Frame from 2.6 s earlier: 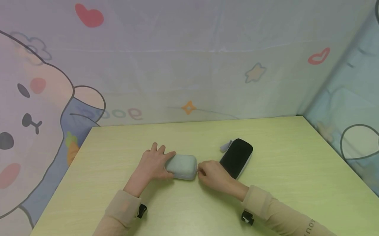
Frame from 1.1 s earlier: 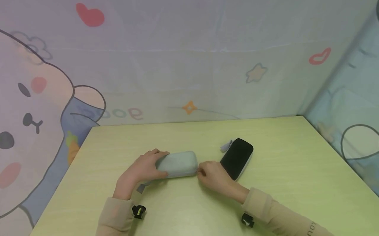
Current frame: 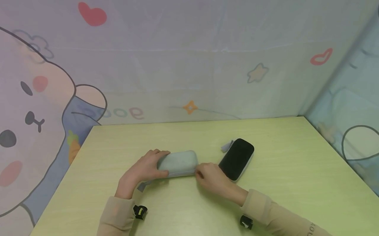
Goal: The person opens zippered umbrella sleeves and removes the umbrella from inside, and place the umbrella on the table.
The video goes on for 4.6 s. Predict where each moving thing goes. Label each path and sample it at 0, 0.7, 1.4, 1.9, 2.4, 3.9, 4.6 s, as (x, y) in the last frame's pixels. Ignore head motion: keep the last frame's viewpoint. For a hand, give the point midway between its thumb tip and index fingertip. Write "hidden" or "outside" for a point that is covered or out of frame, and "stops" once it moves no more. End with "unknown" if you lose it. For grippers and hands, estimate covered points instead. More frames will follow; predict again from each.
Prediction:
right hand: (198, 173) (194, 173) (190, 174) (187, 174) (185, 174) (176, 176) (173, 176)

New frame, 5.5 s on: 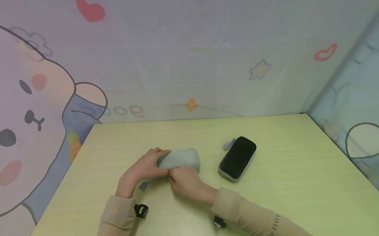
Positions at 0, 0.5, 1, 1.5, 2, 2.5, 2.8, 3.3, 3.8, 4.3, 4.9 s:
left hand: (171, 159) (170, 158) (173, 158) (176, 159) (177, 159) (178, 157) (177, 155) (181, 155) (181, 157) (192, 162) (194, 162)
right hand: (174, 175) (174, 177) (184, 171) (189, 158) (188, 150) (186, 151) (187, 153) (188, 155) stops

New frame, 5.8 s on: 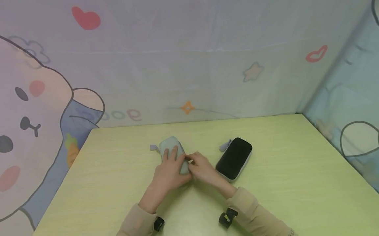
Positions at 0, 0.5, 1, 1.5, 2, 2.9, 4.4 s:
pale green zippered umbrella case: (175, 160) (174, 160) (171, 161) (167, 162) (165, 164) (164, 164) (163, 166)
light blue folded umbrella: hidden hidden (176, 161) (176, 161) (175, 162) (175, 163) (184, 153)
left hand: (187, 161) (182, 159) (171, 153) (160, 152) (153, 156) (151, 161) (149, 163)
right hand: (186, 158) (184, 157) (182, 157) (178, 156) (174, 159) (174, 154) (180, 143)

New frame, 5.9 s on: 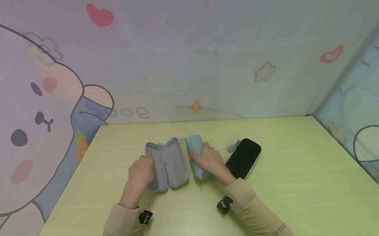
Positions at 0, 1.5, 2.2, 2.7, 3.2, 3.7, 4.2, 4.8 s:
left hand: (151, 161) (151, 161) (152, 160) (154, 157) (168, 152) (184, 155) (203, 158) (218, 160)
right hand: (197, 148) (194, 151) (195, 148) (196, 146) (200, 146) (206, 148) (222, 151) (235, 149)

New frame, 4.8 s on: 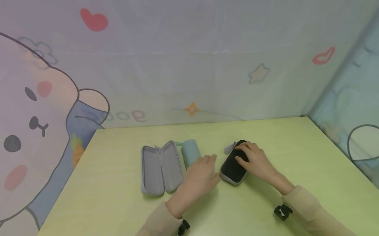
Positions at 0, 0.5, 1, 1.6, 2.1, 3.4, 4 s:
left hand: (214, 161) (224, 163) (230, 159) (233, 160) stops
right hand: (232, 151) (236, 146) (237, 141) (236, 138) (233, 137) (228, 139) (228, 139)

